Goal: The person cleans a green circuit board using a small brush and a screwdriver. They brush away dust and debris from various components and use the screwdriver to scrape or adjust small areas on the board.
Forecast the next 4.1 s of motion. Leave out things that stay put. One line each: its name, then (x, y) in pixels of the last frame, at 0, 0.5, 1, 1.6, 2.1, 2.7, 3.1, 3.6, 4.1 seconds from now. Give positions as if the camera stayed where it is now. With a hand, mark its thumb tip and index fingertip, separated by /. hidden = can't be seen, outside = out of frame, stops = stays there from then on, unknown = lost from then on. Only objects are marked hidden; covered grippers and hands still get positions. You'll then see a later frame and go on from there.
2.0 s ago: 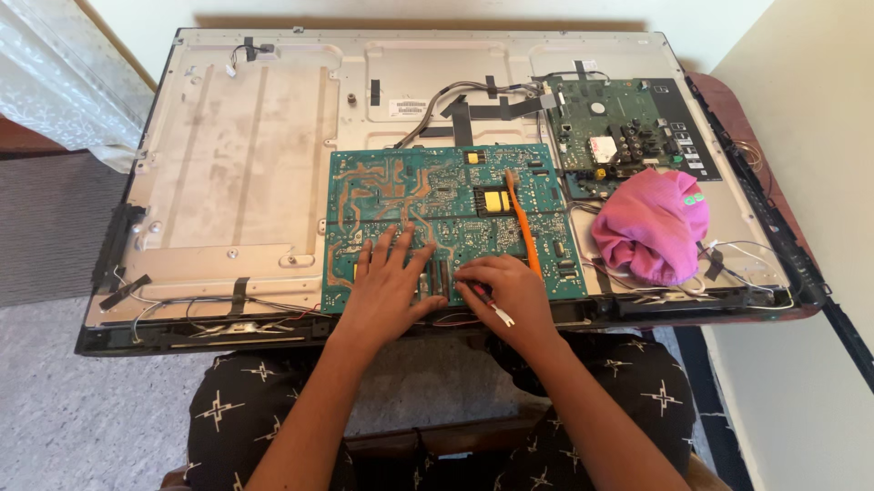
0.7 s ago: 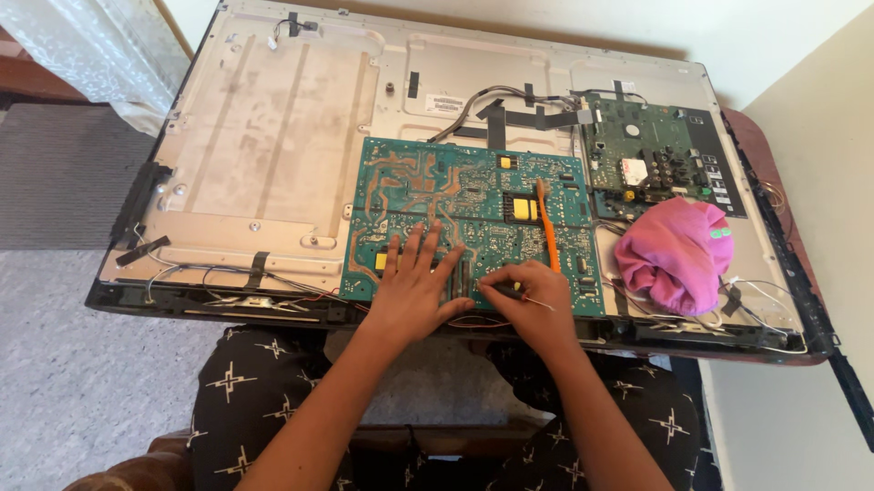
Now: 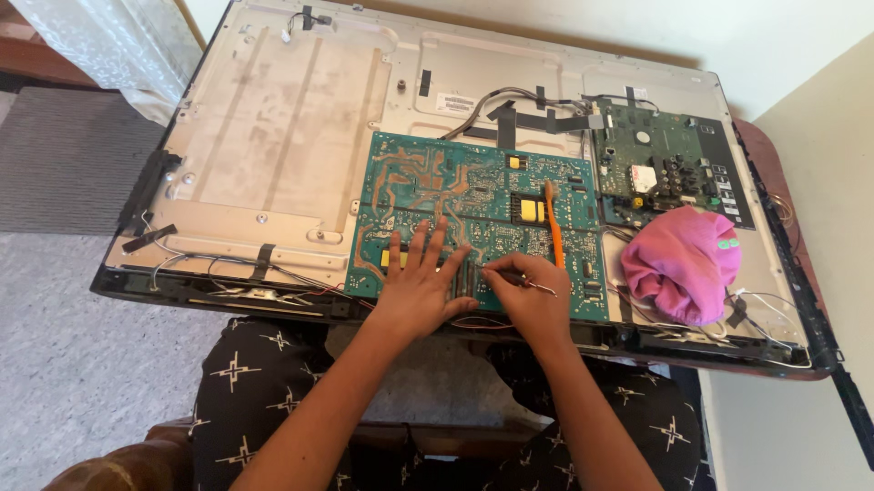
small red screwdriver with white end: (520, 280) (518, 276) (531, 293) (529, 293) (514, 310) (522, 300) (520, 303) (520, 305) (516, 289)
right hand: (487, 272)/(491, 263) (484, 265)/(488, 257) (490, 288)/(492, 280) (491, 290)/(493, 279) (485, 295)/(485, 286) (485, 291)/(486, 284) (485, 293)/(485, 287) (487, 297)/(487, 288) (486, 282)/(486, 274)

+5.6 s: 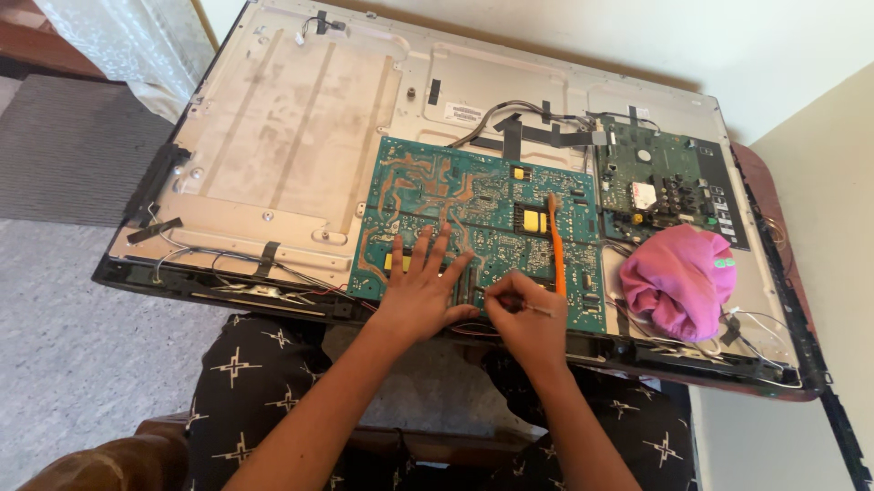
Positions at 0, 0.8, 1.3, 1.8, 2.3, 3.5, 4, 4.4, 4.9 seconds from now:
small red screwdriver with white end: (519, 303) (523, 308) (516, 329) (517, 323) (542, 298) (523, 288) (519, 285) (530, 298) (538, 286)
right hand: (489, 294)/(492, 292) (490, 298)/(492, 295) (484, 316)/(486, 314) (489, 305)/(488, 303) (502, 284)/(505, 280) (488, 282)/(490, 276) (489, 285)/(489, 278) (501, 281)/(501, 274) (505, 274)/(505, 268)

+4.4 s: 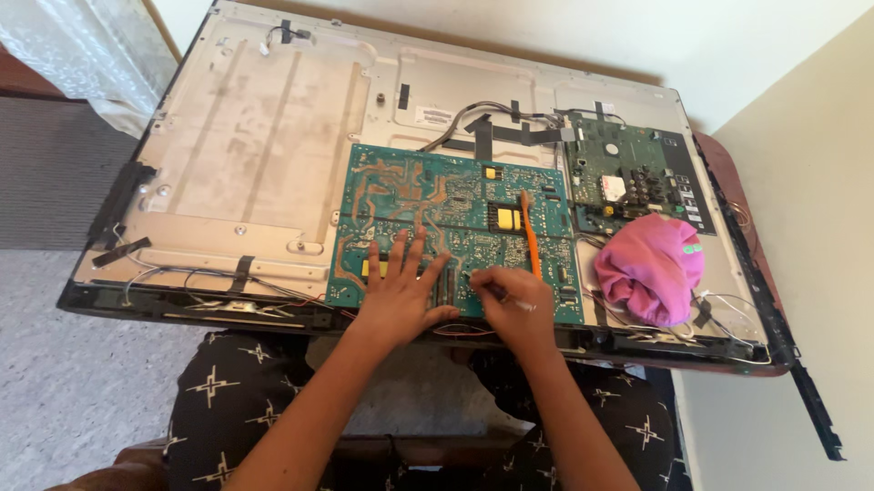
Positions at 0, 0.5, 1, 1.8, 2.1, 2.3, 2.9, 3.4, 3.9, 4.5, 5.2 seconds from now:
orange toothbrush: (533, 240) (533, 240) (533, 240) (533, 240) (533, 240) (533, 240) (534, 247) (522, 274) (472, 310) (480, 266) (520, 257)
small red screwdriver with white end: (505, 296) (513, 283) (509, 293) (547, 284) (583, 286) (605, 280) (546, 265) hidden hidden hidden hidden
left hand: (458, 314)/(445, 251) (457, 313)/(445, 253) (457, 314)/(445, 253) (458, 312)/(445, 252) (458, 312)/(445, 253) (458, 312)/(445, 251) (455, 307)/(444, 243) (433, 287)/(421, 229) (431, 253)/(415, 209) (376, 207)/(379, 194) (349, 195)/(377, 190)
right hand: (477, 281)/(476, 274) (480, 274)/(480, 267) (476, 288)/(477, 281) (497, 284)/(499, 276) (537, 269)/(538, 261) (585, 261)/(578, 250) (541, 269)/(543, 253) (541, 296)/(539, 285) (510, 324)/(508, 322) (516, 290)/(512, 285) (526, 278)/(534, 281)

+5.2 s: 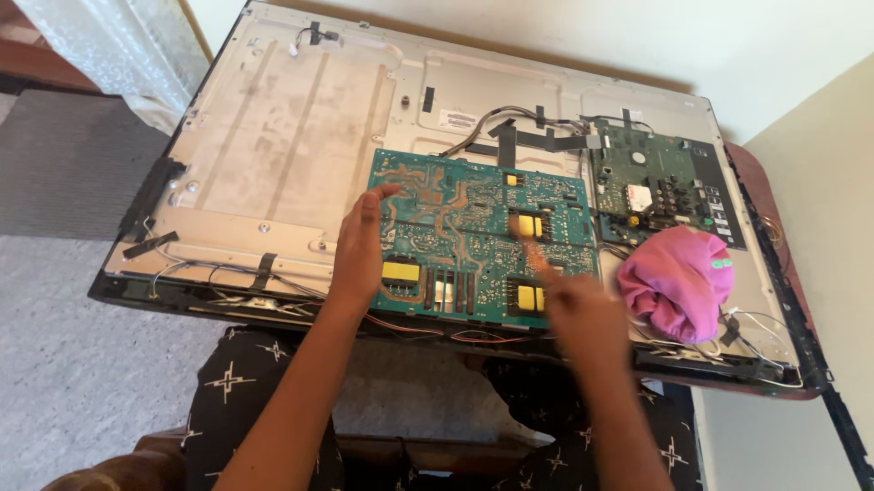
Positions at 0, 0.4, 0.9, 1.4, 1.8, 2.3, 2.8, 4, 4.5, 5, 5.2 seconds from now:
small red screwdriver with white end: hidden hidden hidden (529, 293) (502, 296) (494, 295) hidden hidden hidden hidden hidden
left hand: (368, 194)/(395, 190) (429, 226)/(417, 205) (467, 303)/(457, 247) (464, 313)/(456, 246) (464, 313)/(456, 244) (460, 316)/(452, 244) stops
right hand: (544, 284)/(552, 288) (558, 289)/(555, 277) (576, 271)/(584, 237) (508, 296)/(507, 271) (510, 313)/(513, 286) (523, 325)/(497, 295) (496, 305)/(488, 295) (492, 300)/(486, 293) (492, 313)/(487, 306) (493, 318)/(486, 311) (494, 306)/(487, 300)

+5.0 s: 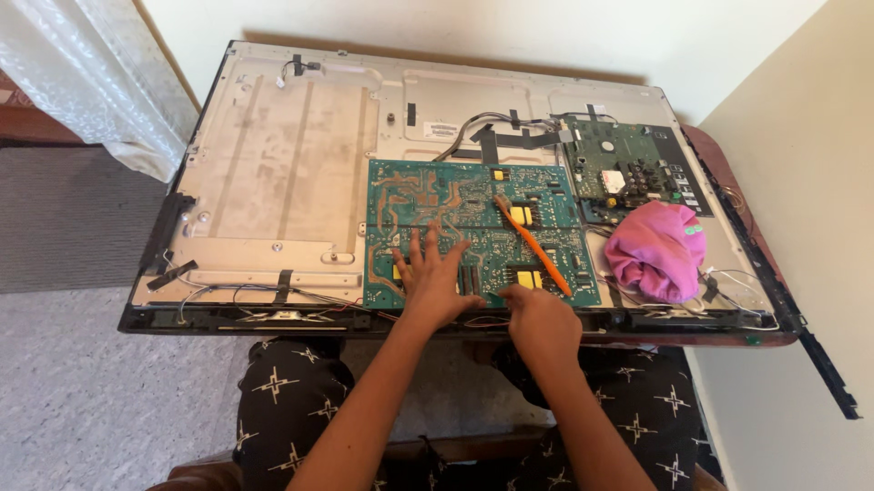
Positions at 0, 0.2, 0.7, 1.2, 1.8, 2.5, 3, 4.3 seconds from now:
right hand: (511, 298)/(503, 294) (511, 287)/(503, 283) (515, 304)/(509, 302) (514, 306)/(508, 304) (499, 279)/(490, 276) stops

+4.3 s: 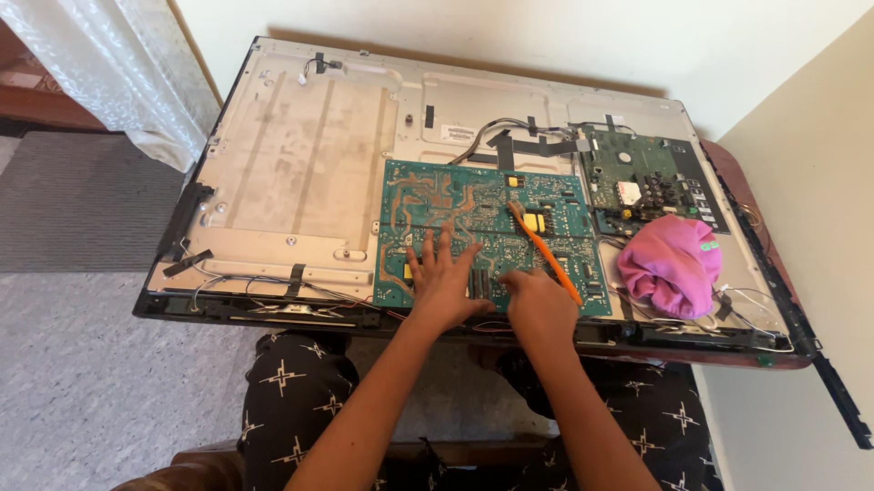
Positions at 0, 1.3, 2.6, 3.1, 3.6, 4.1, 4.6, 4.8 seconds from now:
orange toothbrush: (549, 254) (549, 248) (550, 268) (524, 280) (522, 296) (556, 242) (546, 239) (544, 247)
left hand: (491, 312)/(478, 243) (493, 312)/(478, 239) (485, 258)/(468, 233) (479, 252)/(466, 231) (478, 252)/(465, 232) (483, 260)/(464, 233) (497, 297)/(464, 235) (494, 300)/(463, 237)
right hand: (510, 282)/(502, 281) (544, 273)/(551, 250) (570, 288)/(560, 278) (549, 299)/(535, 285) (539, 309)/(528, 294) (569, 263)/(572, 249) (555, 266)/(552, 251) (513, 276)/(506, 265)

